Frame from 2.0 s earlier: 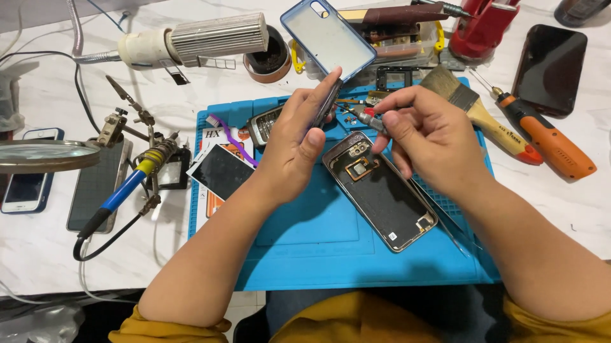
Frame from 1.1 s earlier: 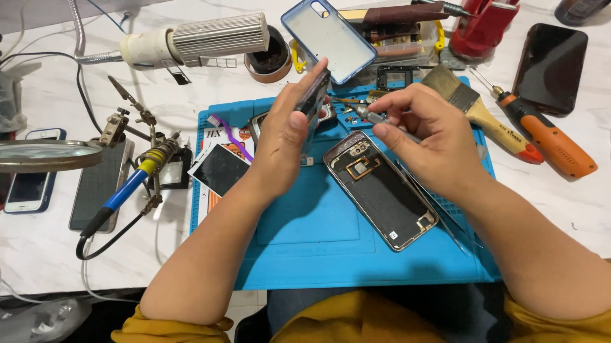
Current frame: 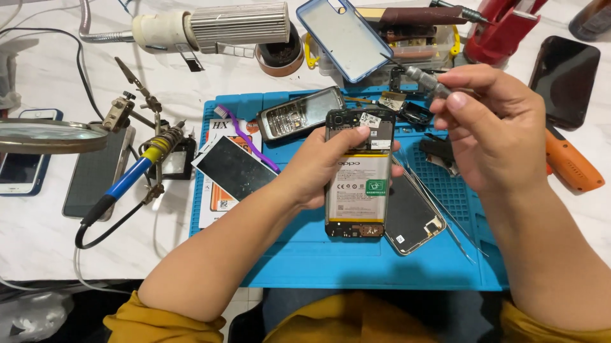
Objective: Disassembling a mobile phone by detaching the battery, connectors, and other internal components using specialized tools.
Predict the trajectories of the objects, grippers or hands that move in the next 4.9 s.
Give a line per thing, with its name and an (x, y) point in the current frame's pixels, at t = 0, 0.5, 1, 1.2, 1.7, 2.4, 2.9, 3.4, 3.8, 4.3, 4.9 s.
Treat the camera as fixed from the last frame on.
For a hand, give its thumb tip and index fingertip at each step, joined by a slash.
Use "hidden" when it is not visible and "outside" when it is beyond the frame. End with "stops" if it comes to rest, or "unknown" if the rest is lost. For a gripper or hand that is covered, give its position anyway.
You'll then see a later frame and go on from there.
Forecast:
opened Oppo smartphone: (359, 174) (361, 178) (365, 183) (364, 183) (363, 182) (362, 183) (362, 183) (365, 184) (366, 187) (369, 193) (369, 193)
silver precision screwdriver: (445, 92) (477, 88) (476, 115) (470, 121) (466, 120) (476, 117) (468, 128) (477, 110) (474, 106) (464, 117) (462, 117)
left hand: (371, 129)/(387, 142) (376, 134)/(388, 151) (380, 139)/(391, 146) (381, 139)/(392, 140) (379, 136)/(381, 140) (378, 138)/(397, 149) (379, 137)/(385, 141) (381, 140)/(391, 143) (382, 142)/(397, 142) (386, 149)/(406, 144) (372, 128)/(405, 149)
right hand: (449, 98)/(445, 79) (474, 89)/(495, 82) (419, 123)/(428, 112) (413, 127)/(427, 116) (411, 129)/(424, 119) (419, 124)/(431, 115) (413, 131)/(427, 122) (422, 119)/(500, 68) (420, 112)/(548, 80) (405, 131)/(521, 101) (406, 133)/(515, 101)

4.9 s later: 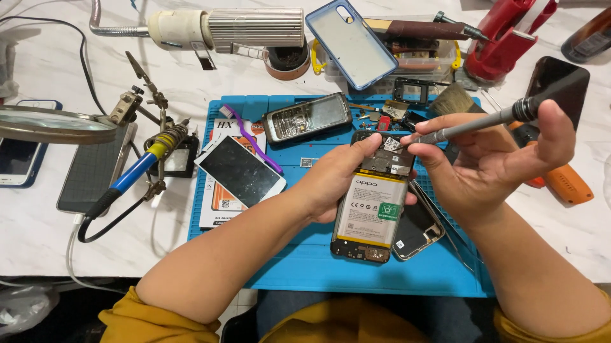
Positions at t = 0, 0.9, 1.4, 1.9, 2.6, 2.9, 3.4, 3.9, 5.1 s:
silver precision screwdriver: (474, 126) (475, 126) (473, 128) (470, 131) (455, 131) (444, 127) (440, 129) (445, 122) (445, 120)
left hand: (380, 135)/(410, 156) (382, 136)/(412, 161) (379, 132)/(412, 160) (376, 132)/(411, 154) (381, 136)/(412, 165) (368, 127)/(414, 167) (361, 126)/(411, 161) stops
right hand: (416, 140)/(529, 112) (419, 140)/(533, 113) (414, 138)/(526, 120) (416, 141)/(523, 128) (426, 145)/(490, 117) (429, 146)/(482, 121) (413, 142)/(467, 118) (429, 140)/(475, 107) (422, 136)/(477, 110)

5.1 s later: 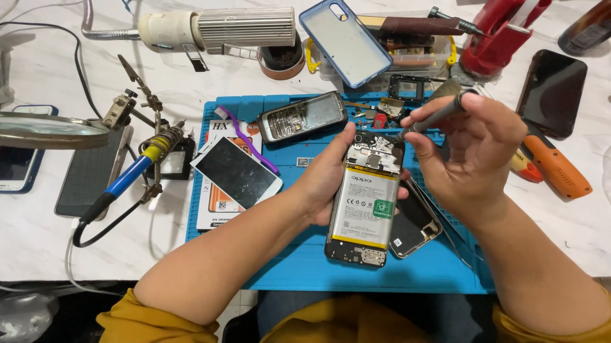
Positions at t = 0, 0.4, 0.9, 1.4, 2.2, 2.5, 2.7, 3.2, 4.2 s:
silver precision screwdriver: (436, 117) (426, 129) (431, 130) (435, 129) (440, 127) (441, 130) (438, 133) (442, 140) (467, 126)
left hand: (353, 121)/(403, 158) (355, 123)/(405, 160) (355, 124)/(406, 163) (356, 124)/(406, 164) (354, 123)/(406, 158) (358, 125)/(409, 160) (356, 124)/(409, 163) (359, 128)/(409, 164) (383, 155)/(405, 166)
right hand: (414, 134)/(466, 107) (407, 144)/(452, 121) (419, 143)/(466, 122) (423, 143)/(465, 115) (420, 143)/(475, 117) (412, 141)/(478, 120) (421, 150)/(480, 126) (416, 145)/(482, 133) (434, 138)/(518, 107)

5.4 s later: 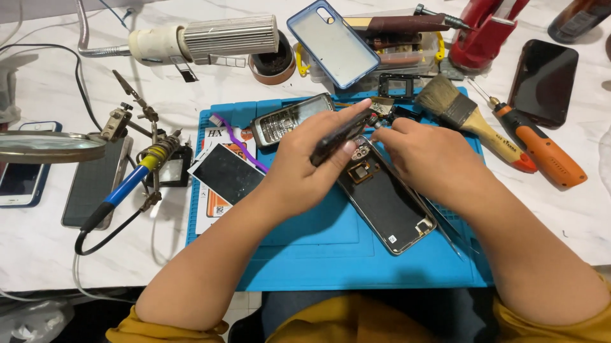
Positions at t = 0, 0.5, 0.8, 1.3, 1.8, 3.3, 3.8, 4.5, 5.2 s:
opened Oppo smartphone: (342, 136) (338, 172) (338, 176) (347, 187) (353, 194) (354, 200) stops
silver precision screwdriver: (384, 122) (411, 120) (434, 118) (495, 113) (462, 138) (428, 150) (425, 154) (436, 152) (426, 153)
left hand: (352, 144)/(367, 103) (354, 144)/(370, 145) (356, 143)/(369, 149) (363, 147)/(381, 163) (373, 155)/(389, 160) (376, 161)/(393, 165) (378, 163)/(395, 165) stops
right hand: (395, 151)/(380, 141) (385, 167)/(381, 158) (382, 170)/(382, 161) (472, 108)/(592, 95) (439, 146)/(517, 116) (406, 154)/(476, 146) (405, 158)/(468, 157) (435, 158)/(477, 153) (410, 156)/(467, 152)

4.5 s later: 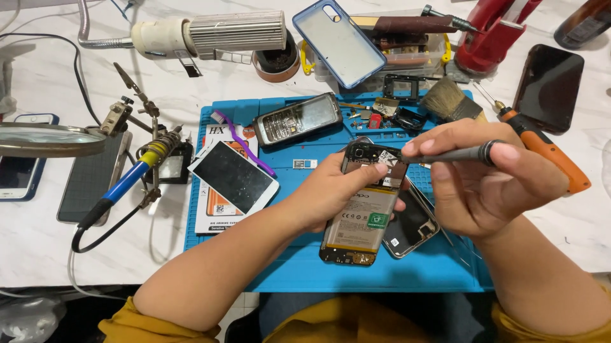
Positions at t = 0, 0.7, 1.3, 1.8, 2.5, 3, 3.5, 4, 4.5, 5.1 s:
opened Oppo smartphone: (363, 204) (361, 203) (362, 203) (361, 204) (361, 204) (359, 197) (359, 197) (359, 199) (354, 191) (344, 177)
silver precision screwdriver: (451, 155) (441, 158) (440, 154) (436, 151) (448, 140) (467, 128) (471, 120) (458, 107) (403, 128) (407, 172)
left hand: (387, 166)/(402, 173) (387, 166)/(401, 172) (384, 166)/(399, 170) (377, 152)/(399, 175) (374, 149)/(400, 173) (373, 146)/(391, 164) (376, 159)/(388, 161) (379, 163)/(393, 170) (373, 148)/(388, 160) (359, 144)/(366, 145)
right hand: (448, 162)/(498, 158) (422, 158)/(486, 156) (424, 163)/(485, 146) (416, 154)/(477, 139) (425, 150)/(488, 130) (451, 130)/(541, 102) (455, 120)/(552, 91) (459, 105)/(504, 69) (425, 165)/(418, 140) (415, 191)/(425, 176)

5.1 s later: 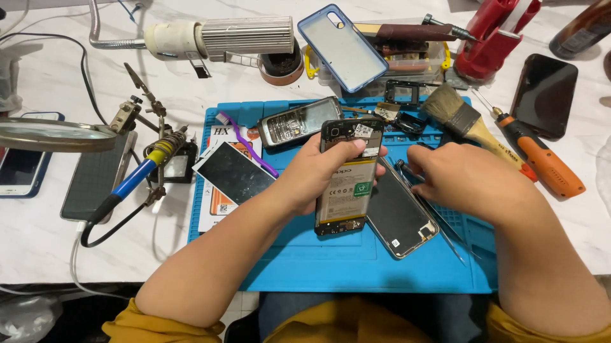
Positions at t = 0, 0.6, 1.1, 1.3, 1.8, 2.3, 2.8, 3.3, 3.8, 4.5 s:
opened Oppo smartphone: (347, 177) (348, 182) (346, 179) (365, 165) (356, 170) (359, 160) (346, 143) (356, 200) (354, 201) (352, 203)
silver precision screwdriver: (409, 172) (407, 174) (412, 178) (414, 180) (423, 187) stops
curved metal tweezers: (437, 216) (437, 216) (437, 223) (441, 225) (441, 119) (436, 130) (546, 139) (502, 194) (455, 219) (425, 230)
left hand: (363, 144)/(368, 146) (366, 146)/(380, 154) (365, 149)/(381, 152) (371, 180)/(389, 136) (378, 168)/(412, 160) (368, 167)/(385, 123) (360, 150)/(372, 115) (371, 160)/(394, 168) (369, 159)/(395, 167) (365, 155)/(387, 166)
right hand: (416, 192)/(425, 177) (428, 201)/(424, 181) (419, 199)/(427, 177) (424, 202)/(417, 177) (425, 139)/(475, 64) (406, 157)/(413, 169) (538, 118)/(527, 116) (467, 177)/(464, 164) (423, 201)/(422, 181) (392, 196)/(397, 189)

